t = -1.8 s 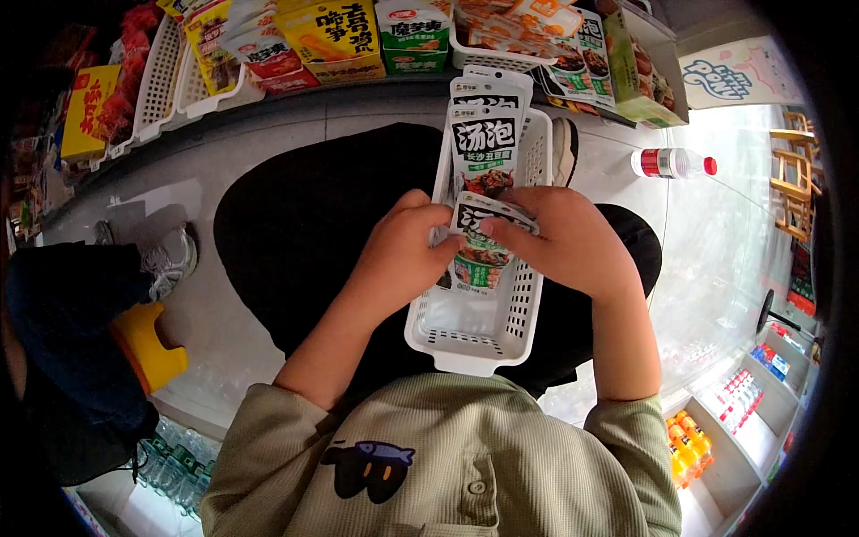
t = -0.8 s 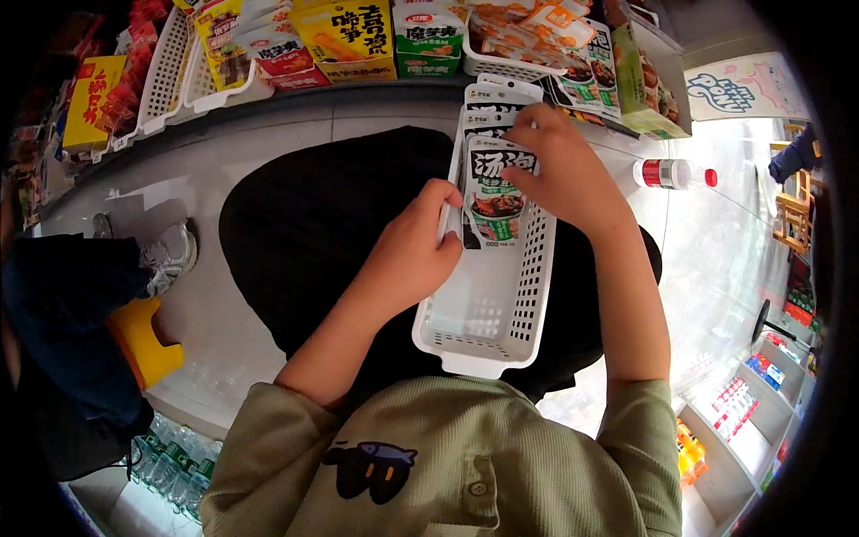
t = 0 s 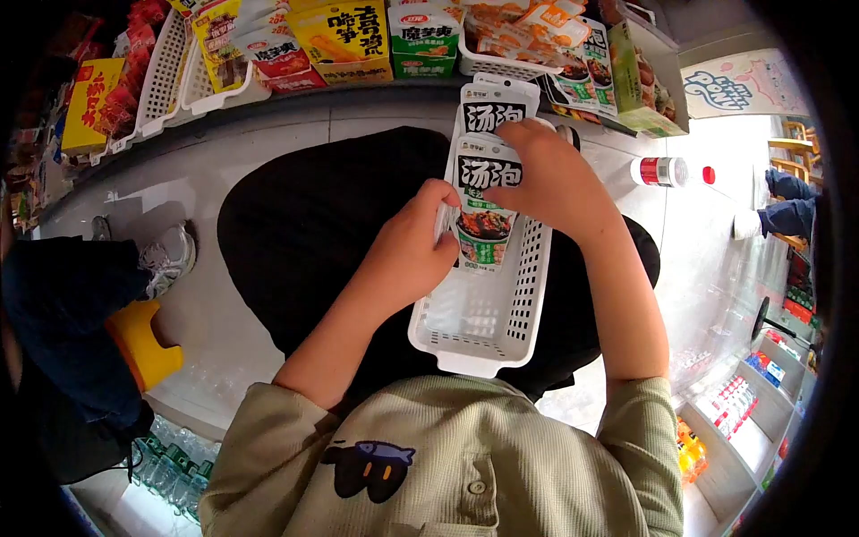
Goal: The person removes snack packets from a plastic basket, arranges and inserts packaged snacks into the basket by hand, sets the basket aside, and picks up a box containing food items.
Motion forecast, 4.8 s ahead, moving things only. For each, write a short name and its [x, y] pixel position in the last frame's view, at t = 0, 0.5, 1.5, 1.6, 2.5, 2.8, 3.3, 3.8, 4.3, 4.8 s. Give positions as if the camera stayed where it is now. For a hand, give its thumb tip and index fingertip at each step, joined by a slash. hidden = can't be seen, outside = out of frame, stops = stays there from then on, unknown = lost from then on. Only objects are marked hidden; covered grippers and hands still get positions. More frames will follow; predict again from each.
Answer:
white-green tofu snack packets: [487, 204] [484, 184] [489, 190] [487, 190] [491, 169] [492, 168] [486, 172] [520, 193] stops
left hand: [450, 237]/[449, 203] [448, 237]/[449, 202] [446, 234]/[454, 203] [444, 235]/[453, 204] [446, 237]/[454, 203] [444, 236]/[452, 201] [446, 234]/[451, 202] [438, 234]/[447, 201] [431, 264]/[427, 236] [433, 279]/[428, 248]
right hand: [498, 183]/[502, 137] [505, 173]/[504, 136] [510, 152]/[509, 105] [503, 206]/[495, 171] [490, 230]/[486, 230] [485, 231]/[479, 230] [490, 238]/[485, 237] [551, 232]/[575, 249] [521, 273]/[532, 280] [518, 284]/[533, 289]

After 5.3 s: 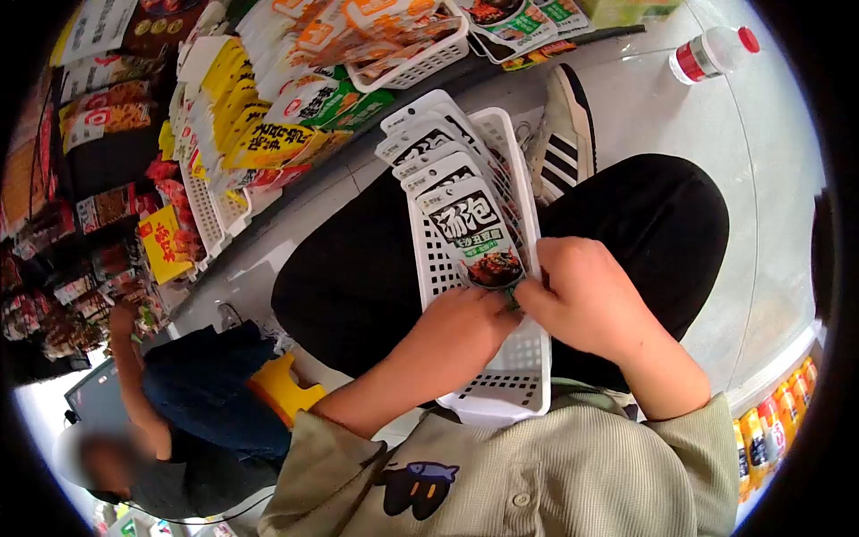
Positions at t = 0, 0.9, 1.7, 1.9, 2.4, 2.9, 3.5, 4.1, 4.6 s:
white perforated plastic basket: [483, 271] [489, 286] [493, 283] [497, 279] [492, 263] [485, 278] [486, 276] [484, 279] [493, 295]
white-green tofu snack packets: [475, 238] [453, 210] [446, 201] [440, 204] [413, 229] stops
white-green tofu snack packets: [523, 16] [523, 16] [523, 16] [523, 16] [523, 16] [523, 16] outside [537, 37] [421, 250]
left hand: [498, 338]/[509, 323] [495, 294]/[500, 256] [491, 269]/[489, 252] [486, 266]/[488, 248] [428, 246]/[405, 208] [436, 267]/[412, 219] [437, 266]/[413, 217] [435, 267]/[450, 246] [431, 261]/[450, 256]
right hand: [527, 287]/[548, 284] [526, 265]/[527, 265] [521, 254]/[523, 229] [527, 249]/[529, 227] [528, 223]/[534, 208] [534, 177]/[563, 194] [499, 34]/[539, 5] [598, 58]/[602, 58] [486, 292]/[489, 269]

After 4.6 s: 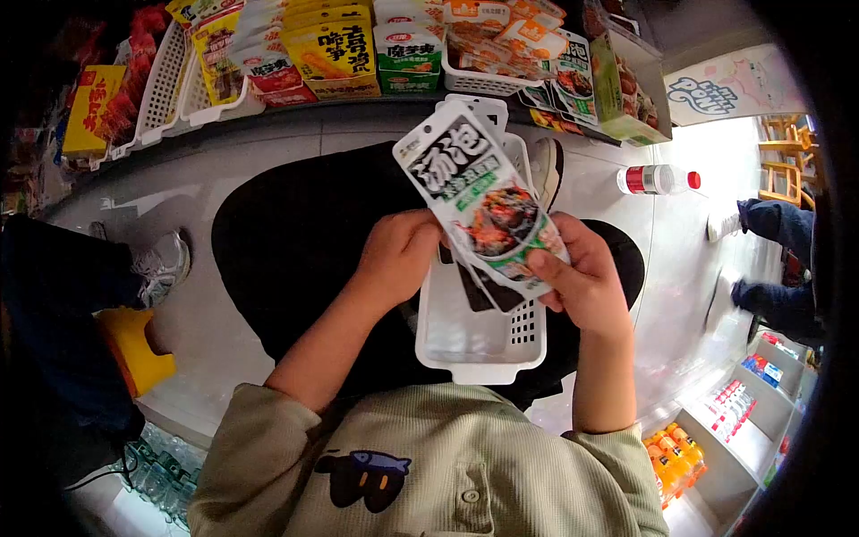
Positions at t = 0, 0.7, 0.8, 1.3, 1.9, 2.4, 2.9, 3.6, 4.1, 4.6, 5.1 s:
white perforated plastic basket: [481, 275] [481, 271] [480, 270] [484, 270] [483, 268] [481, 248] [489, 246] [476, 264] [480, 269] [474, 265] [475, 261]
white-green tofu snack packets: [483, 204] [465, 207] [472, 219] [474, 227] [477, 224] [482, 214] [476, 219] [463, 225] [496, 236] [485, 232] [480, 188]
left hand: [437, 229]/[445, 233] [455, 230]/[461, 227] [458, 235]/[462, 232] [453, 239]/[456, 241] [454, 244]/[449, 250] [457, 240]/[453, 241] [474, 240]/[473, 221] [462, 250]/[465, 226] [451, 252]/[445, 247] [444, 239]/[443, 243] [447, 240]/[444, 243]
right hand: [529, 251]/[524, 239] [488, 266]/[503, 261] [482, 267]/[500, 268] [521, 178]/[531, 161] [501, 163]/[507, 162] [505, 153]/[520, 165] [486, 146]/[489, 154] [460, 170]/[459, 154] [514, 221]/[516, 193] [511, 239]/[499, 197] [495, 182]/[496, 145]

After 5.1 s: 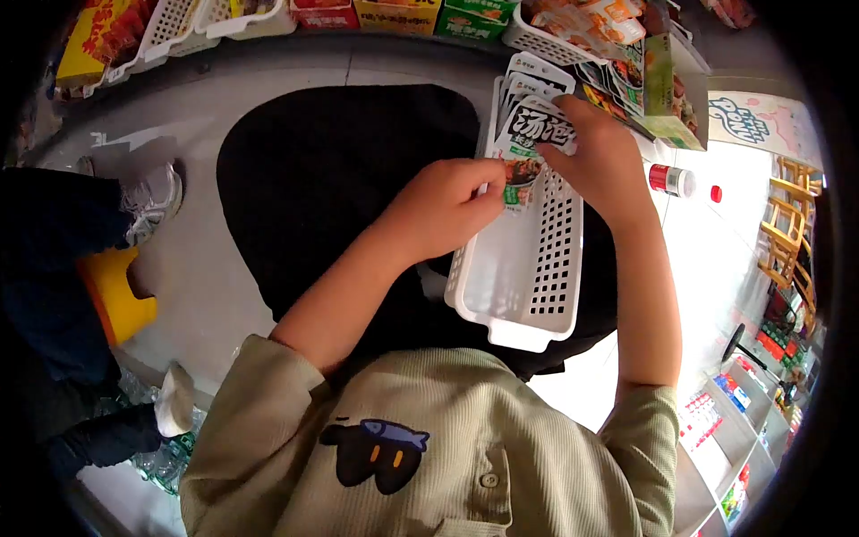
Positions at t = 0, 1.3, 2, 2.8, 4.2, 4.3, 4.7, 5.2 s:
white-green tofu snack packets: [529, 150] [584, 149] [570, 109] stops
white-green tofu snack packets: [630, 68] [630, 68] [629, 63] [646, 200] [506, 211] [505, 213] [518, 220] [546, 185]
left hand: [496, 198]/[491, 201] [484, 202]/[483, 199] [486, 201]/[483, 200] [504, 189]/[491, 206] [498, 198]/[494, 204] [501, 199]/[496, 203] [487, 204]/[500, 196] [488, 200]/[487, 174]
right hand: [549, 147]/[558, 111] [521, 206]/[516, 197] [631, 114]/[632, 107] [693, 261]/[699, 246] [536, 159]/[530, 118] [535, 160]/[536, 120] [538, 193]/[538, 156] [576, 188]/[579, 146]

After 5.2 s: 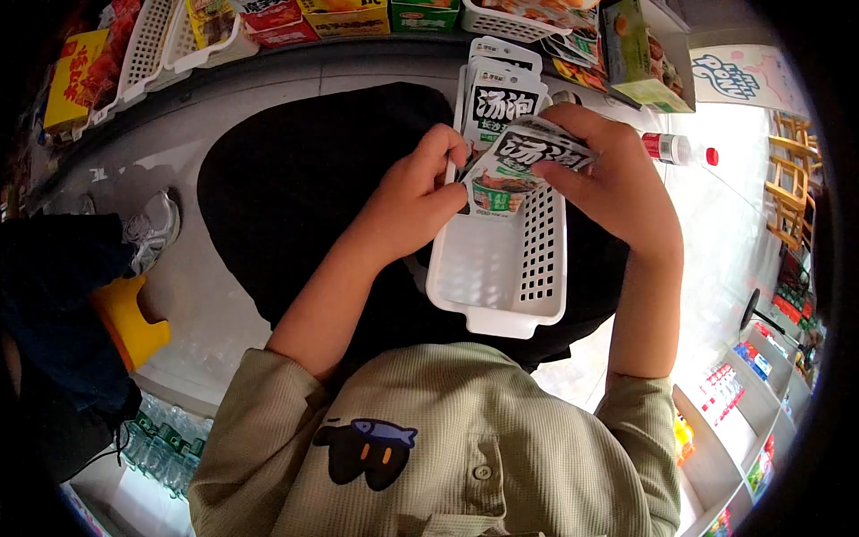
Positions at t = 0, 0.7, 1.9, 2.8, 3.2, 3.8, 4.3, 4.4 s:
white perforated plastic basket: [501, 217] [501, 217] [501, 210] [502, 205] stops
white-green tofu snack packets: [517, 168] [497, 167] [499, 157] [519, 145] stops
left hand: [459, 191]/[455, 165] [456, 191]/[455, 163] [452, 191]/[454, 165] [462, 190]/[458, 192] stops
right hand: [546, 167]/[543, 122] [516, 158]/[515, 109] [482, 214]/[486, 203] [606, 21]/[604, 21] [571, 2]/[588, 24] [589, 34]/[601, 55] [568, 21]/[581, 42] [567, 22]/[586, 45]

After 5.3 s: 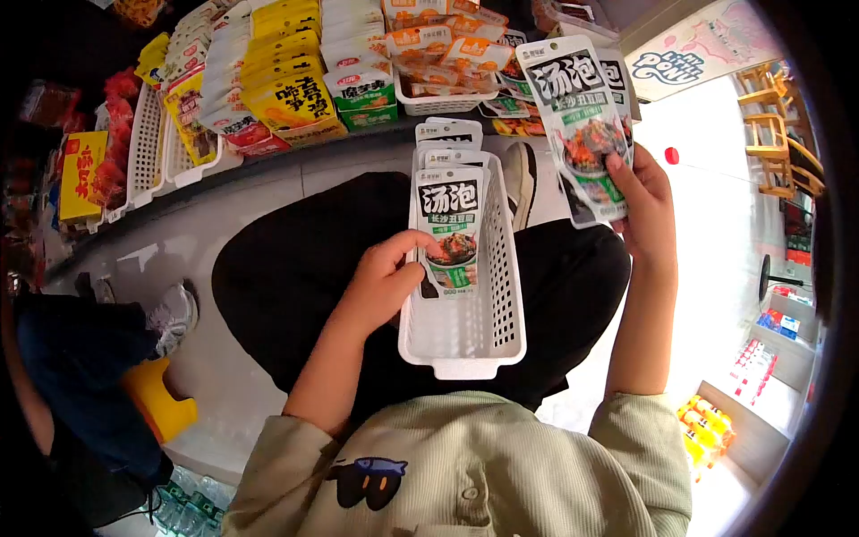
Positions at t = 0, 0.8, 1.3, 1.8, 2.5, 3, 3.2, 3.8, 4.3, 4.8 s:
white-green tofu snack packets: [582, 132] [429, 232] [434, 239] [446, 252] [455, 286] [442, 287] [447, 259] [446, 243] stops
left hand: [415, 270]/[435, 254] [422, 276]/[437, 248] [429, 274]/[442, 262] [431, 281]/[447, 264] [426, 283]/[421, 277] [417, 283]/[415, 240] [418, 281]/[413, 231] stops
right hand: [610, 152]/[597, 143] [468, 262]/[460, 256] [462, 293]/[457, 263] [451, 228]/[441, 173] [487, 279]/[479, 243] [467, 277]/[455, 257] [467, 254]/[464, 219] [467, 224]/[459, 172] [454, 305]/[452, 293] [467, 238]/[465, 231]

